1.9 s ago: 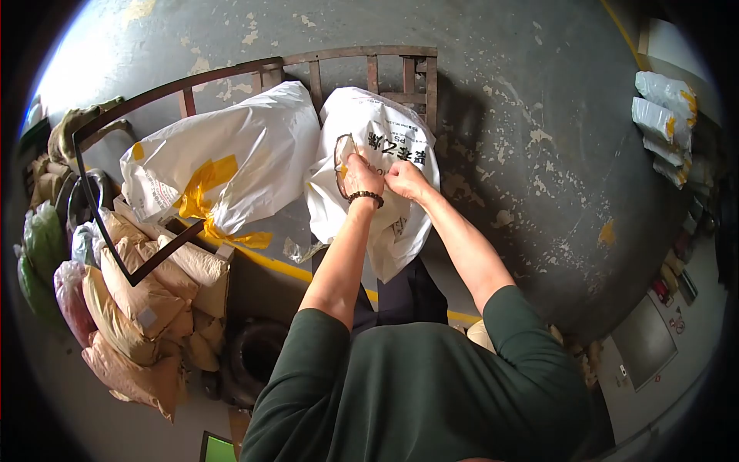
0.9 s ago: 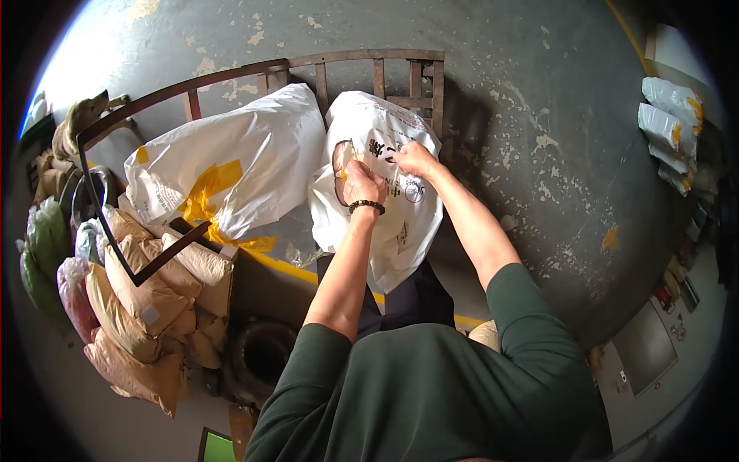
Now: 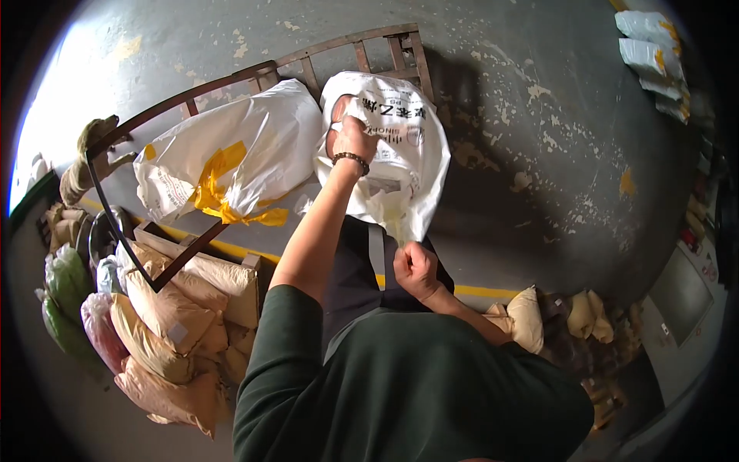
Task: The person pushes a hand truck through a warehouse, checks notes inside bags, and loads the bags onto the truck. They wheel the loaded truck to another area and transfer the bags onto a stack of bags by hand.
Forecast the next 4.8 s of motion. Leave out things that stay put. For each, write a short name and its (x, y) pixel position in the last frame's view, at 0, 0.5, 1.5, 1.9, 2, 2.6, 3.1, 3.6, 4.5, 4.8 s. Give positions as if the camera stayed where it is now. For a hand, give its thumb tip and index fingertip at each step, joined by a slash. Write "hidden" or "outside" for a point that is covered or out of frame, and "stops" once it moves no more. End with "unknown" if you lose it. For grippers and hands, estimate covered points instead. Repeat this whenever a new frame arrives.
white printed plastic sack: (385, 150) (374, 195) (371, 179) (364, 181) (338, 203) (400, 150) (411, 139) (414, 141) (366, 162) (366, 162)
brown-tinted glasses: (339, 125) (363, 137) (285, 190) (274, 187) (271, 183) (273, 174) (285, 162) (294, 165) (269, 281) (262, 304)
yellow paper note: hidden hidden hidden hidden hidden hidden hidden hidden (333, 276) (335, 307)
left hand: (378, 140)/(360, 131) (370, 163)/(370, 153) (330, 205)/(310, 203) (320, 199)/(301, 197) (317, 197)/(299, 194) (316, 190)/(299, 186) (329, 186)/(311, 177) (339, 188)/(321, 179) (337, 293)/(310, 294) (317, 304)/(296, 305)
right hand: (400, 250)/(409, 260) (391, 279)/(395, 286) (430, 167)/(426, 152) (370, 192)/(375, 180) (368, 231)/(369, 213) (419, 158)/(424, 149) (435, 154)/(442, 151) (423, 147)/(429, 147) (356, 287)/(351, 280) (349, 336)/(342, 321)

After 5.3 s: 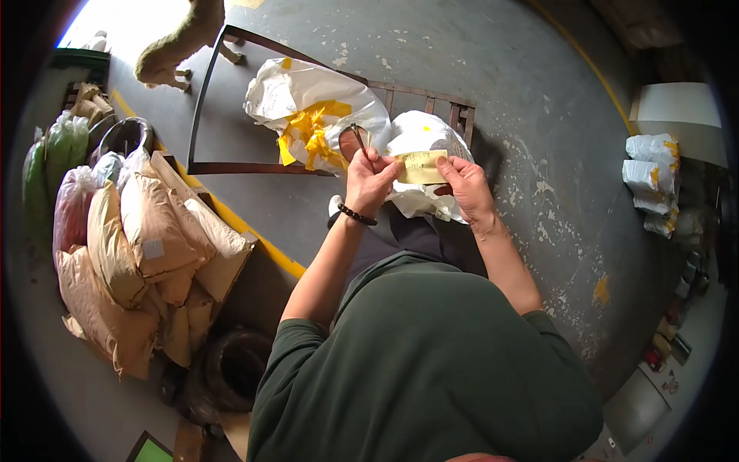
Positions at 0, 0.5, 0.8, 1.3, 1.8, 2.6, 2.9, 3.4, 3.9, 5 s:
white printed plastic sack: (430, 148) (430, 148) (430, 148) (430, 148) (430, 148) (430, 148) (430, 148) (430, 148) (417, 158) (479, 192)
white sack with yellow tape: (316, 113) (316, 113) (316, 113) (316, 113) (316, 113) (316, 113) (316, 113) (316, 113) (317, 116) (395, 136)
rusty metal hand truck: (318, 125) (318, 125) (318, 125) (318, 125) (318, 125) (318, 125) (318, 125) (306, 114) (316, 118) (385, 137)
brown-tinted glasses: (354, 142) (266, 114) (118, 154) (121, 400) (127, 378) (113, 162) (159, 106) (196, 67) (218, 59) (320, 63)
yellow paper note: (421, 167) (354, 153) (370, 168) (382, 257) (362, 288) (257, 170) (254, 136) (218, 114) (198, 140) (276, 132)
left hand: (400, 162)/(378, 158) (306, 133)/(290, 134) (152, 216)/(144, 205) outside (129, 370)/(135, 368) (126, 142)/(137, 135) (172, 95)/(179, 87) (205, 77)/(209, 68) (216, 76)/(224, 69) (331, 49)/(331, 55)
right hand: (440, 159)/(430, 165) (373, 153)/(372, 157) (385, 171)/(386, 175) (397, 269)/(399, 263) (377, 301)/(381, 290) (262, 177)/(271, 187) (256, 140)/(266, 154) (215, 121)/(217, 138) (199, 148)/(201, 153) (270, 144)/(271, 150)

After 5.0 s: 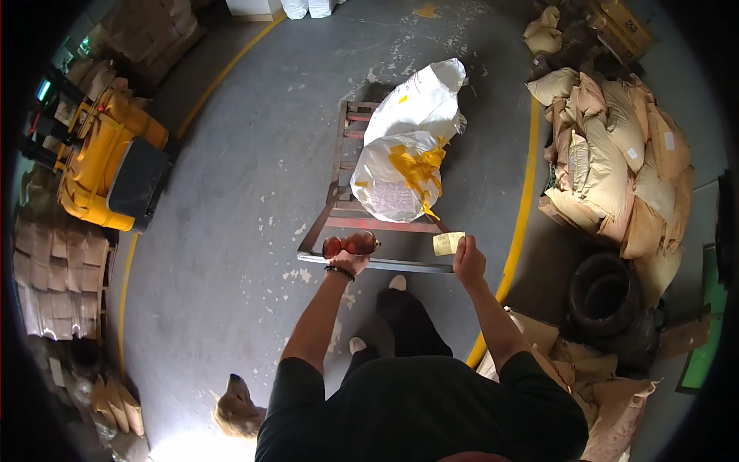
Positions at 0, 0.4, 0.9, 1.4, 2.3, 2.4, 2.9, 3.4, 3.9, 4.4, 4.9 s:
white printed plastic sack: (420, 106) (422, 77) (426, 41) (433, 16) outside outside outside outside outside outside outside
white sack with yellow tape: (397, 176) (399, 132) (402, 80) (414, 42) (424, 0) outside outside outside outside outside outside
rusty metal hand truck: (383, 203) (382, 160) (387, 104) (401, 61) (416, 13) (417, 10) outside outside outside outside outside
brown-tinted glasses: (350, 245) (350, 165) (359, 86) (382, 29) outside outside outside outside outside outside outside
yellow paper note: (448, 244) (444, 170) (438, 81) (440, 33) outside outside outside outside outside outside outside
left hand: (333, 238)/(339, 236) (337, 158)/(345, 159) (352, 88)/(357, 83) (392, 32)/(385, 37) outside outside outside outside outside outside outside
right hand: (462, 242)/(465, 243) (456, 168)/(459, 169) (448, 80)/(451, 83) (448, 31)/(450, 35) outside outside outside outside outside outside outside

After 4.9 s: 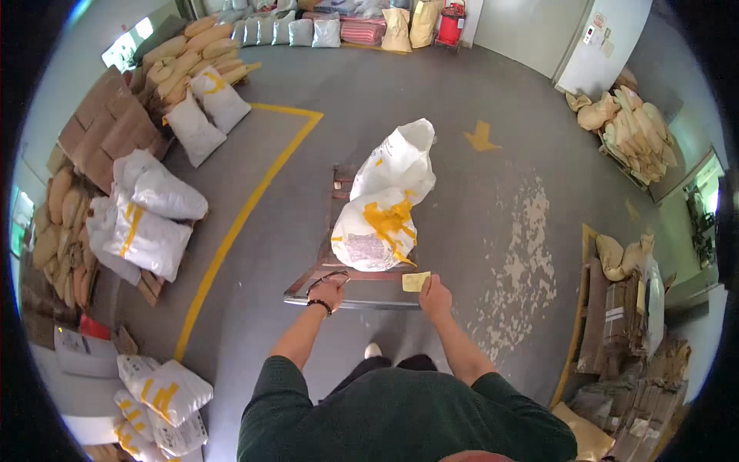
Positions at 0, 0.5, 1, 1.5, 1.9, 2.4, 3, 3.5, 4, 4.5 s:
white printed plastic sack: (396, 164) (382, 80) (366, 46) (349, 29) (333, 19) (317, 13) (297, 10) (279, 10) (265, 11) (250, 15)
white sack with yellow tape: (374, 231) (369, 121) (361, 73) (345, 49) (332, 36) (319, 27) (299, 20) (283, 18) (268, 19) (253, 21)
rusty metal hand truck: (364, 254) (363, 136) (358, 83) (343, 57) (330, 42) (318, 32) (300, 24) (285, 21) (269, 21) (254, 23)
brown-tinted glasses: (329, 280) (336, 155) (342, 95) (330, 68) (320, 51) (312, 39) (294, 30) (281, 25) (268, 24) (252, 26)
yellow paper note: (416, 282) (403, 150) (392, 92) (369, 58) (353, 41) (340, 30) (317, 20) (300, 17) (284, 17) (267, 18)
left hand: (341, 286)/(336, 287) (347, 157)/(343, 165) (350, 94)/(346, 101) (336, 67)/(334, 72) (326, 50)/(324, 54) (317, 37)/(316, 41) (298, 29)/(298, 32) (284, 24)/(284, 26) (270, 23)/(269, 25) (254, 24)/(254, 26)
right hand: (428, 280)/(432, 283) (411, 147)/(415, 151) (398, 88)/(402, 91) (374, 55)/(376, 57) (357, 38)/(359, 39) (343, 27)/(345, 28) (319, 18)/(321, 19) (302, 14)/(304, 15) (286, 15)/(287, 15) (268, 15)/(269, 16)

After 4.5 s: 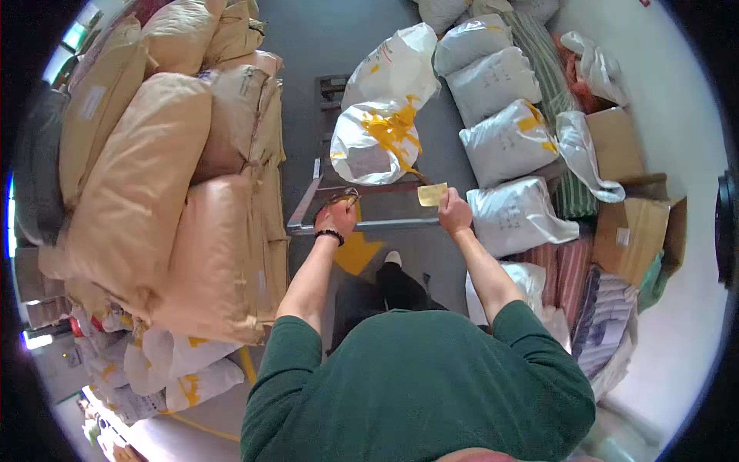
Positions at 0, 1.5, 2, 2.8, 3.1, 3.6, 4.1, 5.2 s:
white printed plastic sack: (393, 72) outside outside outside outside outside outside outside
white sack with yellow tape: (375, 142) outside outside outside outside outside outside outside
rusty metal hand truck: (365, 173) outside outside outside outside outside outside outside
brown-tinted glasses: (341, 199) outside outside outside outside outside outside outside
yellow paper note: (432, 195) outside outside outside outside outside outside outside
left hand: (352, 205)/(345, 210) outside outside outside outside outside outside outside
right hand: (446, 192)/(448, 196) outside outside outside outside outside outside outside

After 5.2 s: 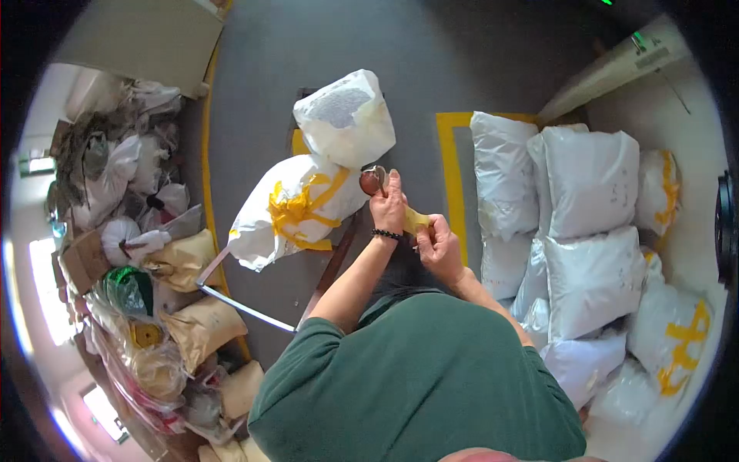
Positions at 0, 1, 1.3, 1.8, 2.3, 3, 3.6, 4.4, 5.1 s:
white printed plastic sack: (345, 118) (330, 76) (342, 98) (370, 66) (594, 54) (709, 273) (673, 259) (677, 255) (712, 229)
brown-tinted glasses: (373, 180) (286, 141) (277, 143) (267, 71) hidden hidden (676, 151) (645, 221) (609, 202)
yellow paper note: (416, 221) (317, 148) (303, 155) hidden hidden hidden (662, 160) (638, 241) (615, 231)
left hand: (394, 175)/(397, 188) (299, 136)/(296, 131) (293, 137)/(292, 139) (289, 75)/(281, 72) unknown
right hand: (420, 228)/(422, 227) (370, 95)/(375, 84) (366, 104)/(366, 96) (384, 61)/(384, 66) (673, 115)/(653, 101) (705, 295)/(708, 299) (684, 306)/(680, 312) (695, 296)/(688, 299) (693, 279)/(700, 292)

